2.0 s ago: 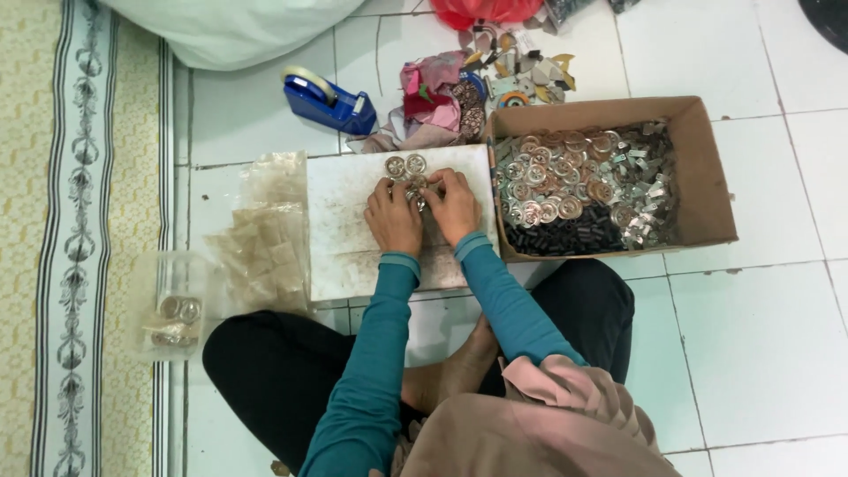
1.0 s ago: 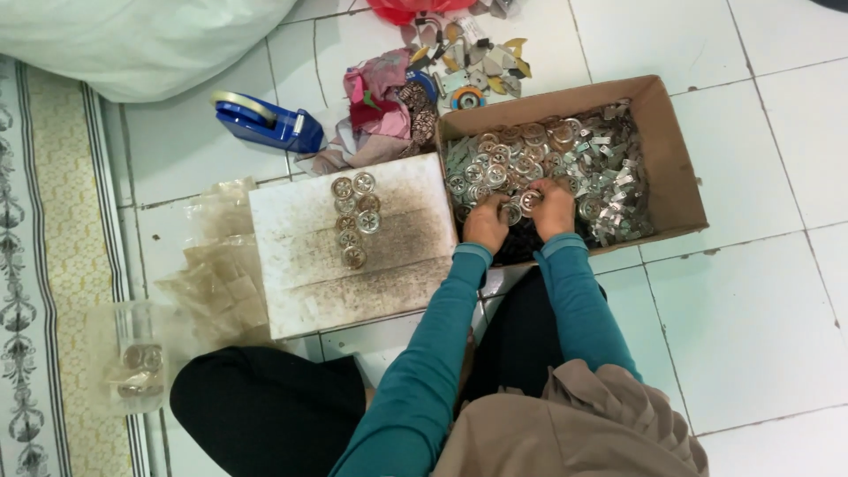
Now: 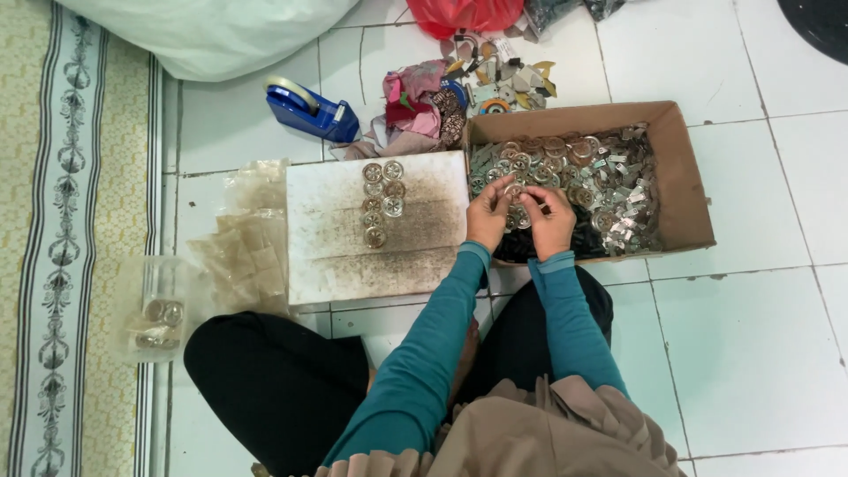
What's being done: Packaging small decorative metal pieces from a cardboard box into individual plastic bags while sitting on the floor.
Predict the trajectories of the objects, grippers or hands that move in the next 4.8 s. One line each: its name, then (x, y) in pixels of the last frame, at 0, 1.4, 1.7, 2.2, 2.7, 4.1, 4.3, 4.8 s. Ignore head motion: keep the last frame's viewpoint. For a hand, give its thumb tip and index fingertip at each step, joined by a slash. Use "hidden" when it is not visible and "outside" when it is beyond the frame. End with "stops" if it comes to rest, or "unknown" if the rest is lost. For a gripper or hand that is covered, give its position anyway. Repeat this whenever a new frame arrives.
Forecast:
round metal ornament: (515, 193) (395, 228) stops
left hand: (508, 195)/(511, 175) (487, 205)/(497, 192) (508, 228)/(509, 211) (511, 217)/(505, 189) (514, 213)/(505, 176) (515, 213)/(502, 185) (526, 219)/(510, 186) (523, 217)/(508, 184)
right hand: (523, 192)/(528, 184) (503, 179)/(505, 174) (554, 195)/(561, 185) (529, 194)/(546, 172) (525, 180)/(551, 167) (533, 165)/(548, 152) (524, 160)/(546, 152) (512, 172)/(530, 160)

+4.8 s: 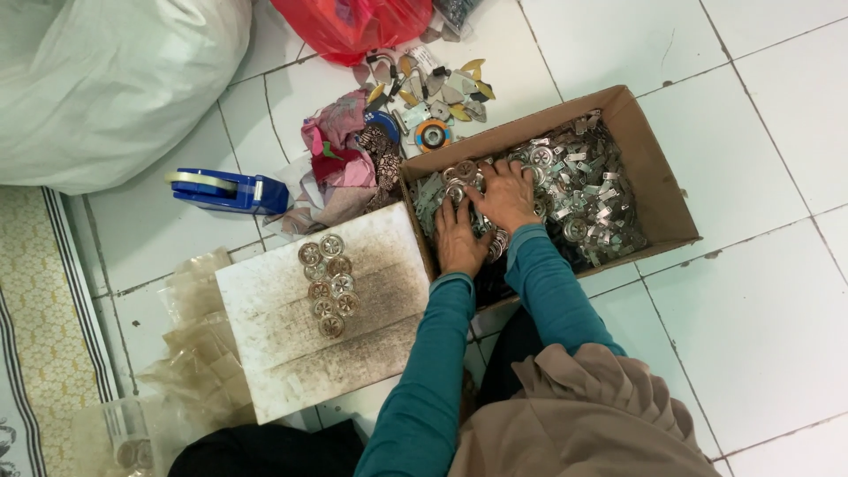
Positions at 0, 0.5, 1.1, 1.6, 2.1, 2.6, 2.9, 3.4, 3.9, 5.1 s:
round metal ornament: hidden hidden hidden hidden hidden hidden (507, 193) (497, 198) (480, 193) (336, 330)
left hand: (491, 235)/(466, 202) (489, 220)/(473, 188) (451, 193)/(452, 177) (491, 216)/(483, 188) (467, 197)/(465, 177) (475, 199)/(467, 185) (482, 202)/(479, 188) (491, 209)/(484, 197) (475, 205)/(468, 185) (337, 347)/(332, 334)
right hand: (466, 188)/(483, 167) (481, 204)/(489, 187) (535, 176)/(520, 166) (506, 205)/(505, 187) (520, 171)/(521, 154) (506, 205)/(516, 191) (505, 187)/(507, 187) (504, 193)/(503, 183) (482, 190)/(484, 177) (326, 328)/(325, 320)

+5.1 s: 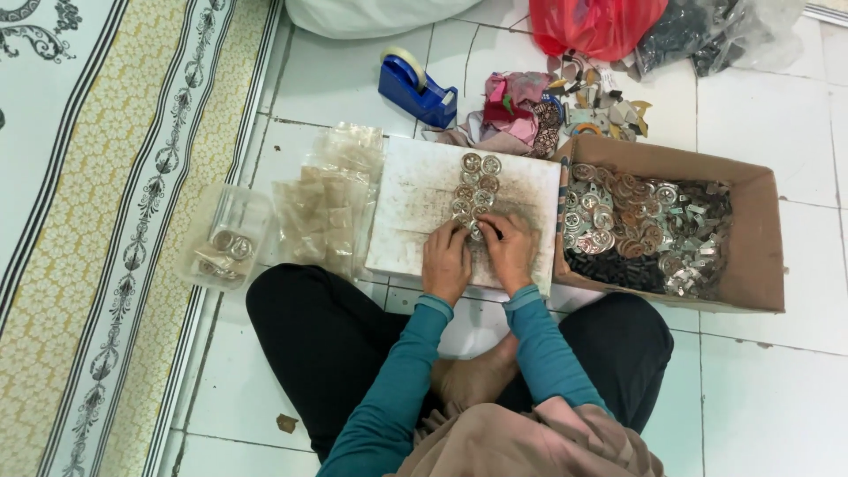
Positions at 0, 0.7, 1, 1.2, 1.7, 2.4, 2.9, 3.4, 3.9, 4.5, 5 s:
clear plastic bag: hidden hidden hidden hidden (323, 198) (389, 106) (425, 211) (425, 207) (425, 202) (436, 228) (439, 236)
round metal ornament: (476, 231) (480, 236) (480, 236) (480, 236) (480, 236) (480, 236) (480, 236) (480, 236) (481, 230) (500, 223) hidden
left hand: (464, 247)/(468, 234) (357, 241)/(365, 230) (314, 235)/(317, 221) (307, 229)/(304, 217) (314, 223)/(310, 214) (299, 227)/(296, 216) (387, 253)/(376, 227) (448, 278)/(436, 248) (440, 268)/(436, 262) (429, 241)/(424, 238) (437, 235)/(429, 225)
right hand: (477, 223)/(480, 216) (369, 229)/(357, 225) (328, 223)/(321, 205) (322, 216)/(314, 186) (322, 215)/(326, 209) (434, 96)/(433, 94) (453, 246)/(448, 245) (497, 229)/(492, 213) (478, 235)/(488, 208) (499, 229)/(509, 215) (450, 221)/(449, 202)

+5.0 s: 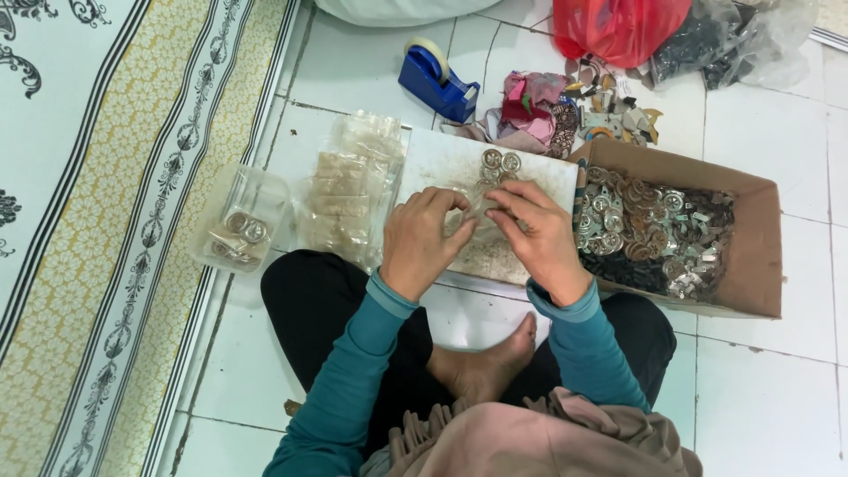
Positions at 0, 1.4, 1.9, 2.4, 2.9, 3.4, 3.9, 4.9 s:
clear plastic bag: (474, 223) (470, 207) (453, 210) (478, 211) (488, 207) (484, 198) (474, 214) (498, 201)
round metal ornament: hidden hidden (478, 214) (517, 194) hidden hidden hidden hidden
left hand: (471, 222)/(464, 212) (446, 183)/(448, 177) (443, 178)/(443, 173) (463, 174)/(465, 169) (465, 174)/(489, 172) (441, 201)/(479, 184) (440, 214)/(465, 192) (462, 190)/(494, 172)
right hand: (487, 209)/(488, 190) (478, 212)/(485, 198) (474, 219)/(482, 198) (512, 201)/(530, 183) (504, 210)/(506, 204) (519, 183)/(524, 172) (489, 195)/(507, 183) (535, 183)/(540, 169)

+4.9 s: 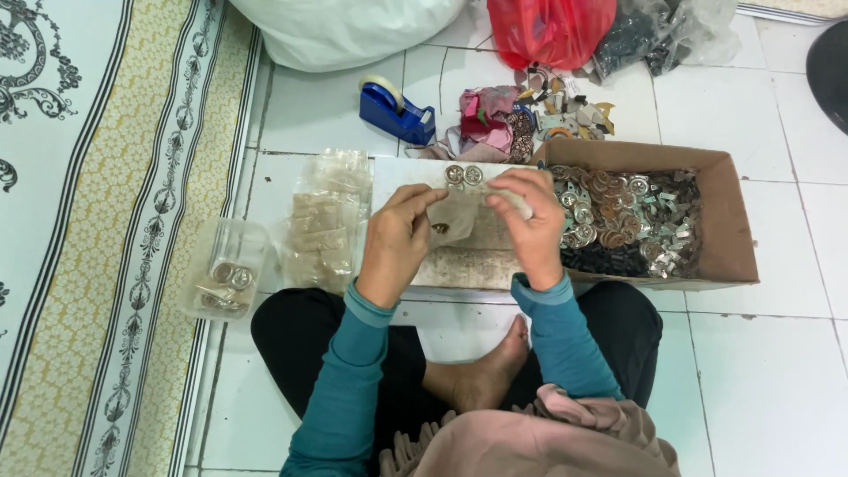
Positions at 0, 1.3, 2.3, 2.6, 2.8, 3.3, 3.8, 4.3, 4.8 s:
clear plastic bag: (454, 216) (422, 216) (396, 218) (390, 206) (402, 205) (415, 207) (424, 219) (423, 214) (422, 221)
round metal ornament: (454, 174) (453, 176) (394, 207) hidden hidden hidden hidden hidden hidden
left hand: (419, 212)/(445, 190) (390, 212)/(415, 188) (376, 199)/(392, 180) (361, 192)/(386, 166) (371, 193)/(396, 166) (383, 201)/(409, 174) (396, 206)/(421, 184) (398, 203)/(418, 185) (401, 196)/(420, 184)
right hand: (487, 194)/(490, 180) (453, 177)/(459, 165) (388, 219)/(388, 194) (461, 145)/(459, 134) (461, 173)/(460, 164) (443, 204)/(464, 192) (450, 196)/(461, 186) (465, 178)/(470, 158) (425, 226)/(427, 207)

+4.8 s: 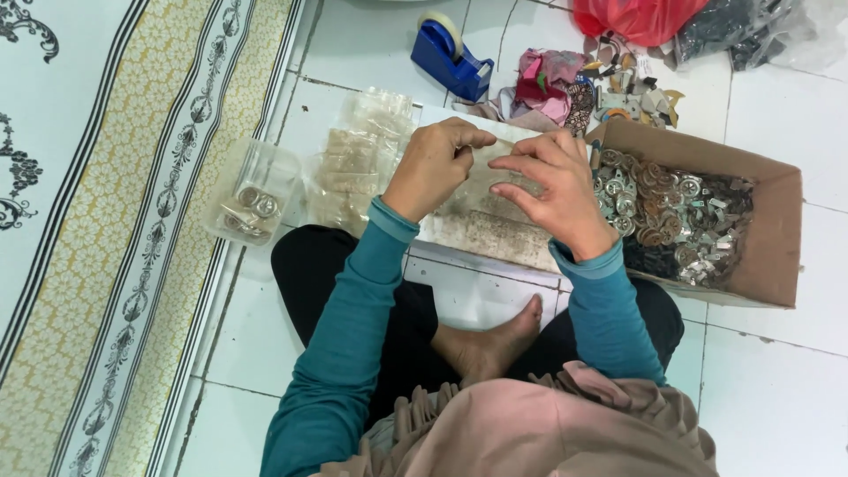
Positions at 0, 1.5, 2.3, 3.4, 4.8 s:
clear plastic bag: (482, 179) (502, 204) (486, 232) (475, 248) (482, 216)
left hand: (466, 147)/(490, 137) (462, 180)/(496, 164) (442, 191)/(461, 175) (483, 186)/(478, 187) (473, 164)/(476, 132)
right hand: (490, 184)/(496, 164) (522, 260)/(521, 266) (485, 203)/(476, 183) (500, 191)/(507, 173) (533, 167)/(541, 140)

